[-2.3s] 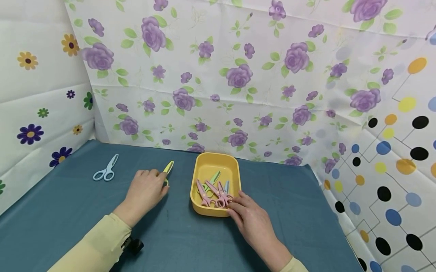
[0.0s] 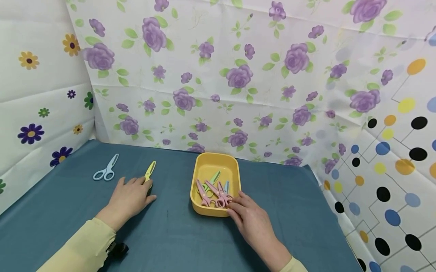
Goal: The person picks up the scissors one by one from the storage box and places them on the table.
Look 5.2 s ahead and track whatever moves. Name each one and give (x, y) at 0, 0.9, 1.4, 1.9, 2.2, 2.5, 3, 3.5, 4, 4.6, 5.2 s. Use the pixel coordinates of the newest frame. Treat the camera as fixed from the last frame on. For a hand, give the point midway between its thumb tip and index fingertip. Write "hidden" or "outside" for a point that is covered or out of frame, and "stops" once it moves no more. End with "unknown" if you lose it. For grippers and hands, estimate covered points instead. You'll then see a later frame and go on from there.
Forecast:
yellow scissors: (148, 174) (138, 170) (132, 168) (127, 167) stops
left hand: (154, 189) (147, 184) (141, 182) (137, 180) (137, 180) (137, 180) (136, 180) (142, 178) (154, 175) (170, 174) (189, 178)
right hand: (224, 207) (224, 207) (224, 206) (224, 207) (224, 207) (224, 207) (224, 207) (224, 207) (229, 201) stops

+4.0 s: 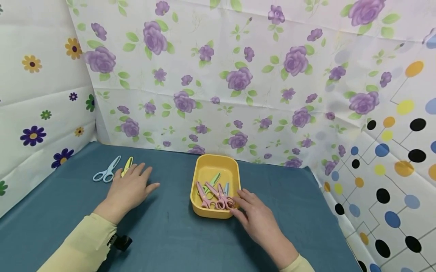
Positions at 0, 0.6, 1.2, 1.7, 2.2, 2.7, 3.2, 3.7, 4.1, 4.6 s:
left hand: (154, 176) (170, 175) (190, 180) (210, 186) (219, 192) (220, 199) (218, 202) stops

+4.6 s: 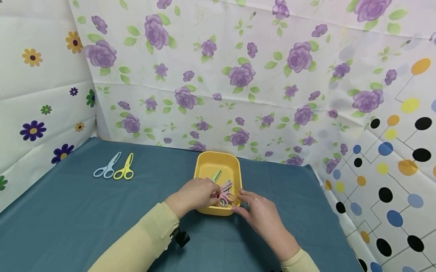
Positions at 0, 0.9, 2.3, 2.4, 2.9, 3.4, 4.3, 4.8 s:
pink scissors: (223, 191) (222, 191) (222, 190) (222, 191) (222, 190) (222, 189) (216, 176) (209, 174)
left hand: (216, 198) (212, 198) (211, 197) (211, 197) (211, 196) (214, 195) (211, 185) (204, 183)

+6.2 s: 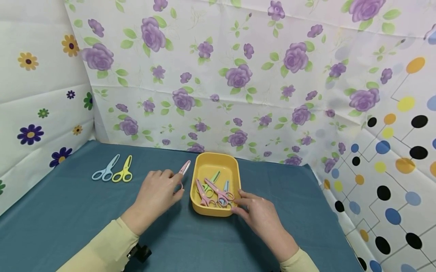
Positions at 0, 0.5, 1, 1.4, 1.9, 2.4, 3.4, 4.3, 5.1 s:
pink scissors: (182, 172) (175, 171) (169, 173) (167, 174) (165, 175) (163, 177) (161, 177) (146, 171) (142, 170)
left hand: (181, 182) (175, 180) (170, 180) (166, 182) (165, 184) (167, 193) (167, 195) (156, 186) (153, 185)

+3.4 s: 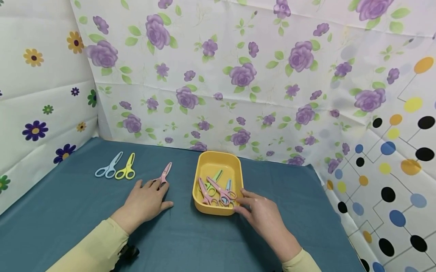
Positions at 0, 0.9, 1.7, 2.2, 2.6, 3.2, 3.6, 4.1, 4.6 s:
pink scissors: (164, 175) (149, 169) stops
left hand: (169, 193) (159, 184) (156, 183) (155, 182) (155, 182) (163, 180) (176, 179) (197, 184) (213, 190)

